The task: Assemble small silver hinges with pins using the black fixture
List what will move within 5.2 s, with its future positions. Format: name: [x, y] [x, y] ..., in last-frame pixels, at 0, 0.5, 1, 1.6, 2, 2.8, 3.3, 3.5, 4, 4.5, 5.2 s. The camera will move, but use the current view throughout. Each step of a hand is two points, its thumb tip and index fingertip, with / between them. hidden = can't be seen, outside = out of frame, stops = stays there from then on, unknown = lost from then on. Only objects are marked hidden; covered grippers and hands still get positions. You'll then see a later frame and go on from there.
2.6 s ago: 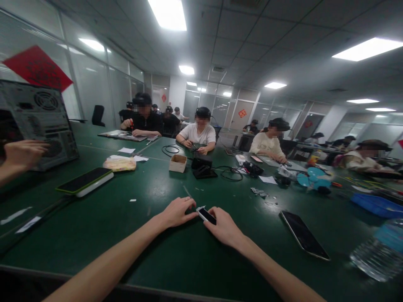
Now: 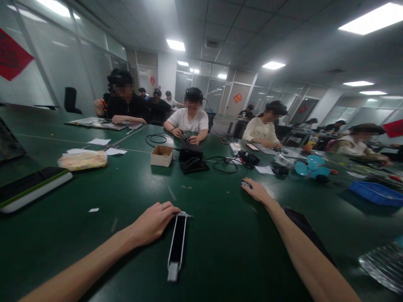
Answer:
black fixture with silver frame: [178, 244] [178, 244] [178, 244] [178, 244] [178, 244] [178, 244] [178, 244] [178, 244] [185, 261] stops
bunch of small silver hinge parts: [247, 185] [233, 198] [220, 211] [225, 211] stops
left hand: [172, 215]/[181, 214] [172, 216]/[180, 214] [171, 217]/[179, 215] [173, 216]/[180, 214] [173, 216]/[180, 214] [172, 217]/[180, 215] [173, 220]/[180, 217] [175, 225]/[183, 223] stops
right hand: [243, 185]/[243, 179] [228, 197]/[231, 188] [217, 210]/[222, 197] [236, 205]/[230, 201] [235, 205]/[234, 205] [236, 205]/[237, 209] [210, 211]/[208, 210] [198, 223]/[194, 222] [199, 229]/[194, 223] stops

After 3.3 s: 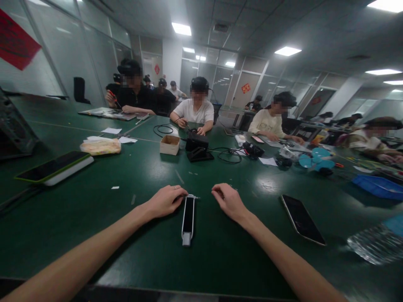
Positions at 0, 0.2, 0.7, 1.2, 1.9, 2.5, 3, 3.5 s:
black fixture with silver frame: [188, 219] [188, 219] [194, 226] stops
right hand: [214, 191]/[212, 191] [204, 201]/[200, 200] [205, 206]/[200, 201] [206, 206]/[200, 202] [206, 206]/[201, 201] [206, 205]/[200, 202] [205, 204]/[200, 202] [202, 206]/[197, 203]

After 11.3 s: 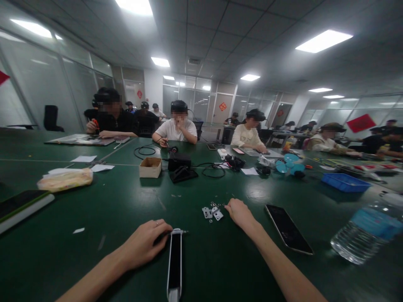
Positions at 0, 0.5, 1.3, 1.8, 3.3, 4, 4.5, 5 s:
right hand: [226, 206]/[229, 209] [226, 206]/[228, 209] [228, 209]/[228, 211] [228, 210]/[225, 206] [188, 233]/[185, 232] [186, 238]/[183, 233] [185, 237]/[183, 233] [199, 221]/[197, 217]

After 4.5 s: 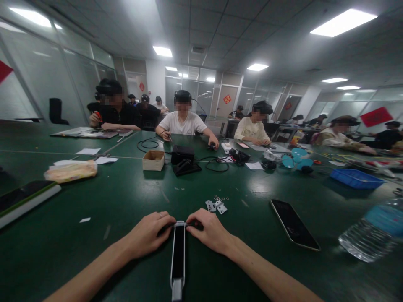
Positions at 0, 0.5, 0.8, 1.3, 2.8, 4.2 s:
right hand: [188, 229]/[186, 225] [202, 214]/[201, 209] [228, 197]/[225, 196] [226, 203]/[226, 207] [182, 229]/[180, 228] [192, 227]/[189, 226]

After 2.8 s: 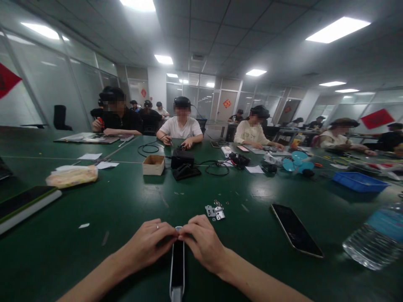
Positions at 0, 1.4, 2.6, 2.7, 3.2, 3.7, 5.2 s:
left hand: [173, 235]/[177, 237] [168, 234]/[173, 233] [167, 235]/[174, 229] stops
right hand: [181, 235]/[179, 234] [192, 233]/[189, 232] [222, 202]/[218, 202] [224, 203]/[220, 203] [225, 205]/[224, 207] [226, 205]/[227, 208] [217, 200]/[217, 204]

